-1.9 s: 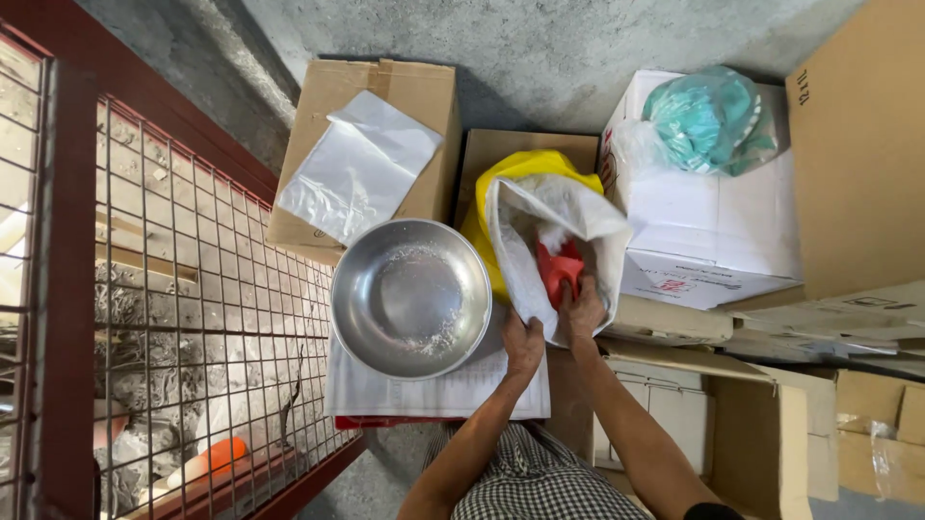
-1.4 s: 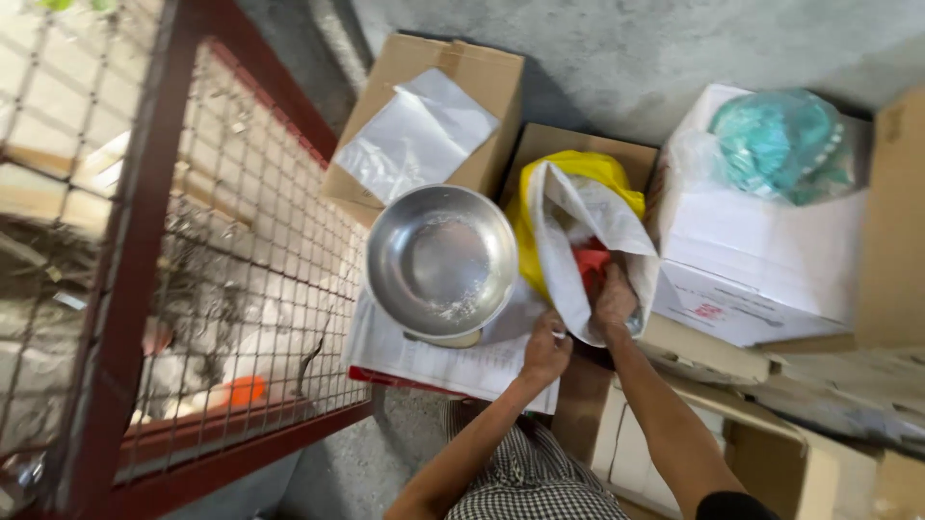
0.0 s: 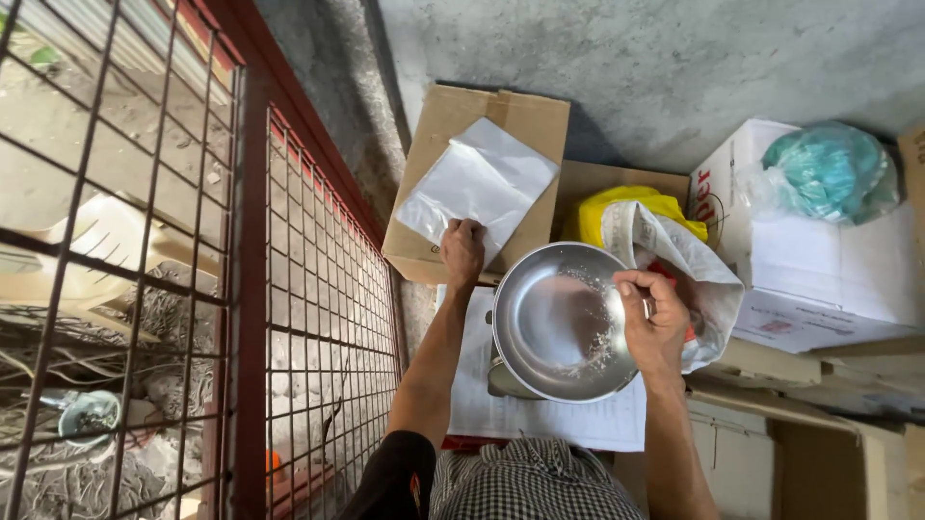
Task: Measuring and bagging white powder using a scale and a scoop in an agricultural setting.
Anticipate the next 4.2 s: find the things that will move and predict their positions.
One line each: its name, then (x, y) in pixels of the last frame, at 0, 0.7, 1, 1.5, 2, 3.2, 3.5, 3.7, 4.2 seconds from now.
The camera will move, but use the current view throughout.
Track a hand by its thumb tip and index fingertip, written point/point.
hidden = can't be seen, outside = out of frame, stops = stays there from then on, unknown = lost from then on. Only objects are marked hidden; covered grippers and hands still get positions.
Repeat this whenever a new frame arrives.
clear plastic bag: (477, 188) (473, 191) (473, 191) (482, 204) (475, 208) (390, 238) (392, 258) (399, 323) (607, 397)
left hand: (481, 229)/(479, 229) (472, 210)/(462, 209) (482, 238)/(473, 219) (457, 196)/(448, 201) (436, 176)/(445, 180) (307, 179)/(313, 175) (316, 196)/(311, 161) (281, 272)/(281, 284) (489, 366)/(505, 365)
right hand: (623, 286)/(621, 276) (613, 284)/(610, 275) (611, 284)/(606, 275) (611, 274)/(605, 266) (527, 234)/(526, 211) (462, 177)/(453, 156) (417, 264)/(403, 247) (468, 256)/(462, 247) (831, 329)/(735, 306)

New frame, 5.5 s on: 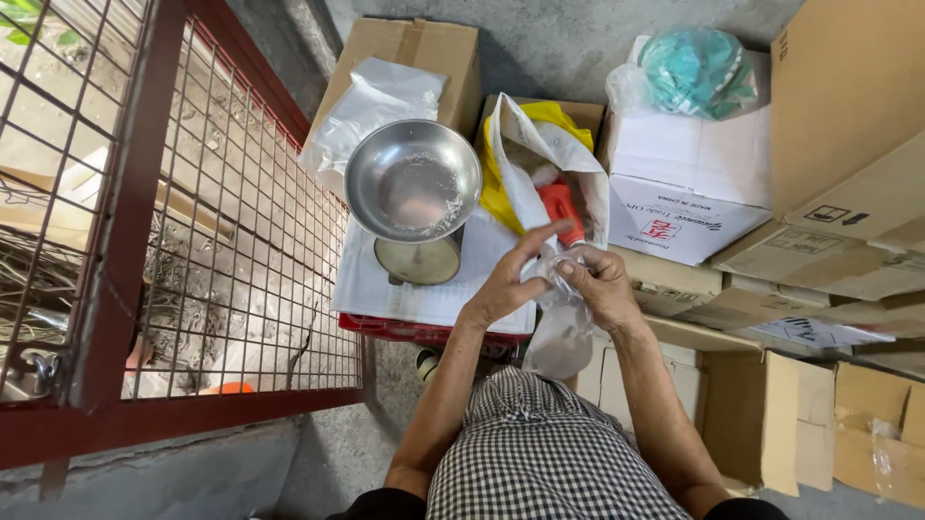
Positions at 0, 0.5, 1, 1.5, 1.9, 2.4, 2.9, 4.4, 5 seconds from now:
clear plastic bag: (561, 318) (579, 296) (584, 282) (563, 268) (551, 265) (564, 275) (557, 282) (577, 271) (580, 279)
left hand: (551, 282)/(565, 225) (524, 286)/(528, 263) (542, 258)/(545, 254) (548, 260)/(549, 256) (548, 265)/(545, 268) (546, 267)/(554, 265) (545, 273)/(544, 274) (564, 283)/(564, 284) (522, 274)/(528, 268)
right hand: (564, 267)/(559, 268) (600, 245)/(599, 244) (572, 245)/(575, 242) (578, 279)/(579, 270) (556, 277)/(552, 272) (576, 275)/(574, 275) (579, 275)/(576, 274) (592, 272)/(585, 276) (633, 252)/(624, 249)

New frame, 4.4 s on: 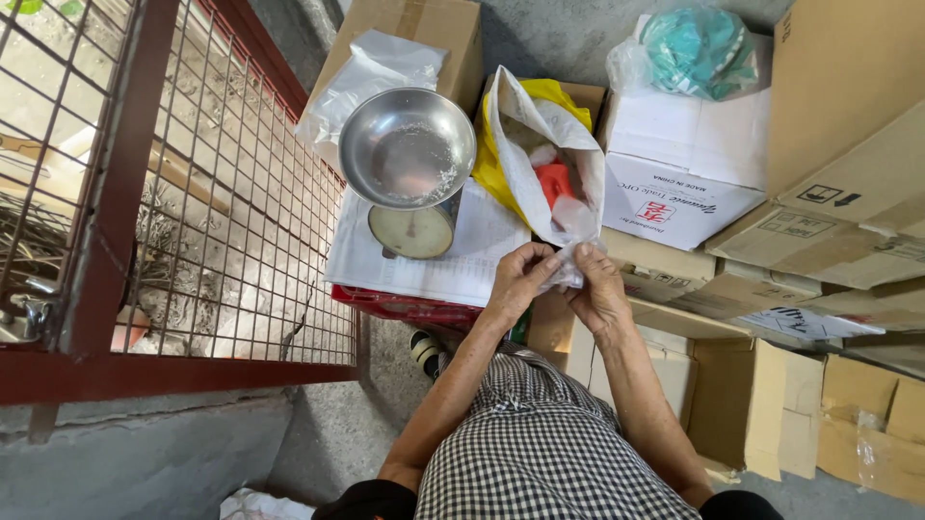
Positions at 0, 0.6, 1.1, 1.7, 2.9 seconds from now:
clear plastic bag: (568, 248) (571, 257) (584, 262) (586, 274) (577, 270)
left hand: (555, 260)/(555, 262) (513, 251)/(520, 245) (554, 239)/(563, 224) (561, 273)/(567, 259) (545, 250)/(546, 251)
right hand: (583, 249)/(576, 253) (625, 231)/(616, 227) (620, 227)/(617, 238) (629, 253)/(622, 250) (623, 258)/(615, 249)

